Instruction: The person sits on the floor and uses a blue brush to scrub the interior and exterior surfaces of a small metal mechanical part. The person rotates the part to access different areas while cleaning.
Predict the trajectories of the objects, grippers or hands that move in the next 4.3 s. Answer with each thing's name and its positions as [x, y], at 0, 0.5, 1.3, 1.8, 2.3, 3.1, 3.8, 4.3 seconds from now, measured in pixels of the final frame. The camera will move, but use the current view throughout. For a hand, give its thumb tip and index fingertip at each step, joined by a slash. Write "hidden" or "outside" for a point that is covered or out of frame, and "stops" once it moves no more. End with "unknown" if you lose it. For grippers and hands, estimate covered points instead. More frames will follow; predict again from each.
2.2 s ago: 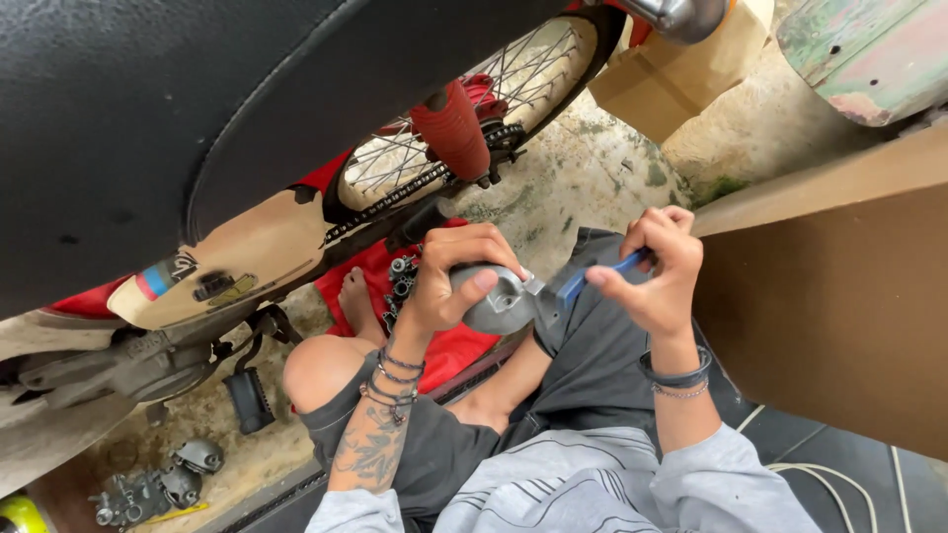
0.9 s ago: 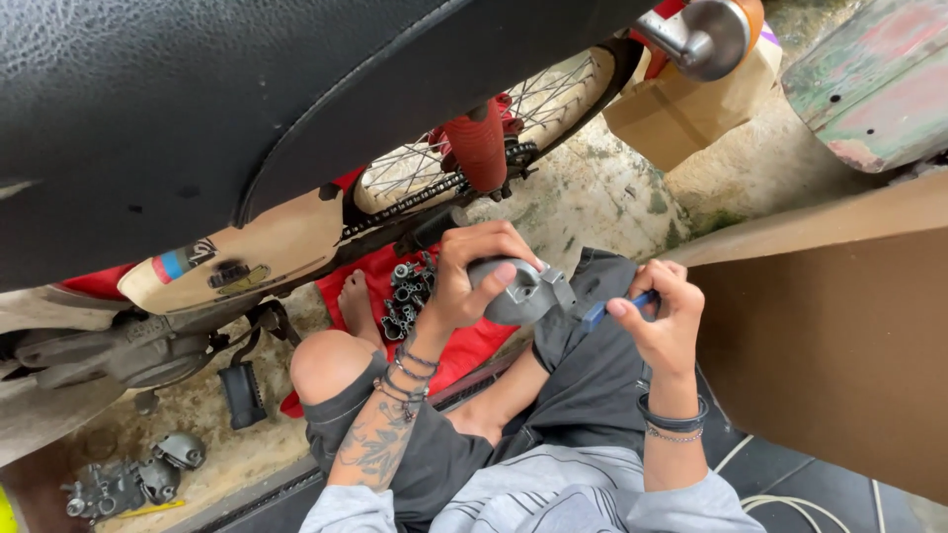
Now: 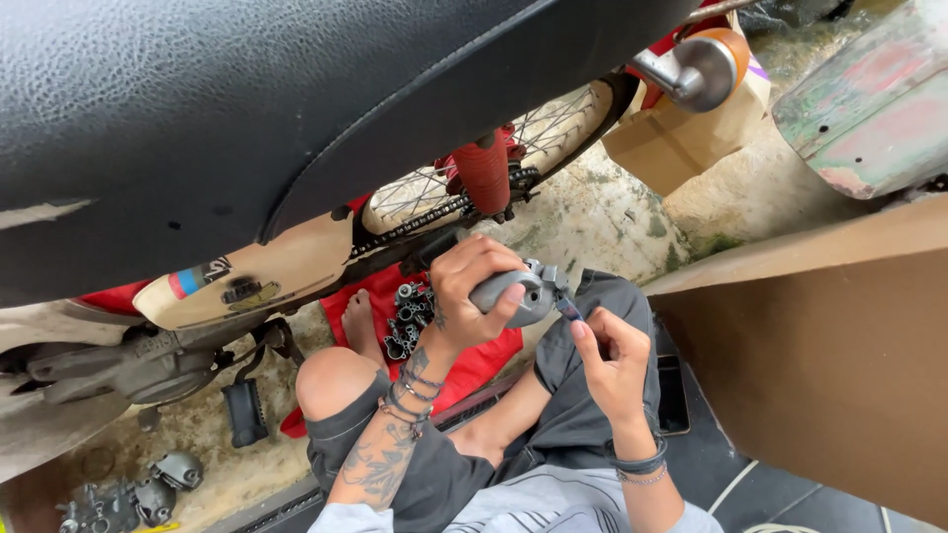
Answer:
gray metal mechanical part: [520, 295] [511, 295] [515, 295] [520, 279] [507, 263] [517, 270] [510, 265] [520, 271]
blue brush: [575, 314] [595, 307] [572, 276] [582, 290] [548, 310] [565, 288] [541, 324] [567, 291]
left hand: [525, 284]/[527, 274] [474, 258]/[515, 269] [502, 246]/[544, 276] [506, 240]/[544, 263] [484, 221]/[526, 237] [493, 227]/[523, 240] [482, 216]/[529, 233] [498, 228]/[524, 232]
right hand: [578, 318]/[583, 350] [602, 311]/[598, 341] [559, 281]/[570, 267] [576, 283]/[577, 284] [541, 304]/[549, 310] [566, 283]/[567, 298] [536, 320]/[545, 332] [570, 288]/[572, 306]

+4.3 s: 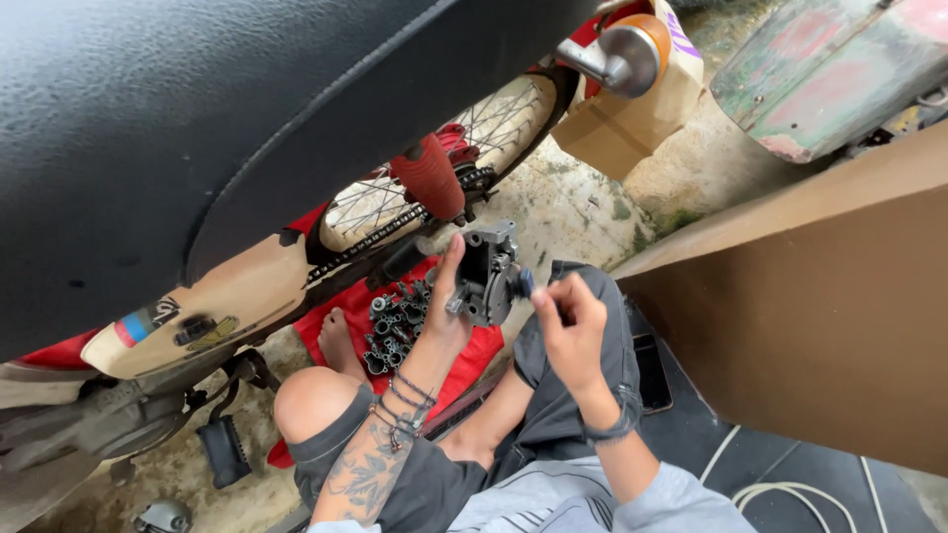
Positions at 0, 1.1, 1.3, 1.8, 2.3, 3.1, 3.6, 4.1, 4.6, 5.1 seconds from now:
gray metal mechanical part: [487, 275] [488, 278] [482, 276] [483, 279] [480, 281] [481, 281] [493, 286] [489, 280] [501, 290] [512, 294]
blue brush: [535, 290] [533, 286] [524, 319] [523, 328] [521, 316] [519, 321] [534, 298] [540, 374] [546, 377] [548, 363]
left hand: [459, 235]/[487, 236] [456, 240]/[476, 251] [462, 229]/[491, 244] [464, 234]/[492, 242] [462, 238]/[489, 243] [461, 237]/[493, 245] [462, 245]/[483, 249] [467, 268]/[496, 232] [484, 293]/[501, 240] [507, 301]/[517, 249]
right hand: [537, 288]/[542, 305] [542, 282]/[546, 300] [519, 311]/[534, 326] [514, 325]/[526, 334] [519, 311]/[531, 329] [515, 319]/[527, 332] [537, 297]/[540, 315] [533, 321]/[534, 341] [536, 314]/[535, 333] [539, 289]/[541, 308]

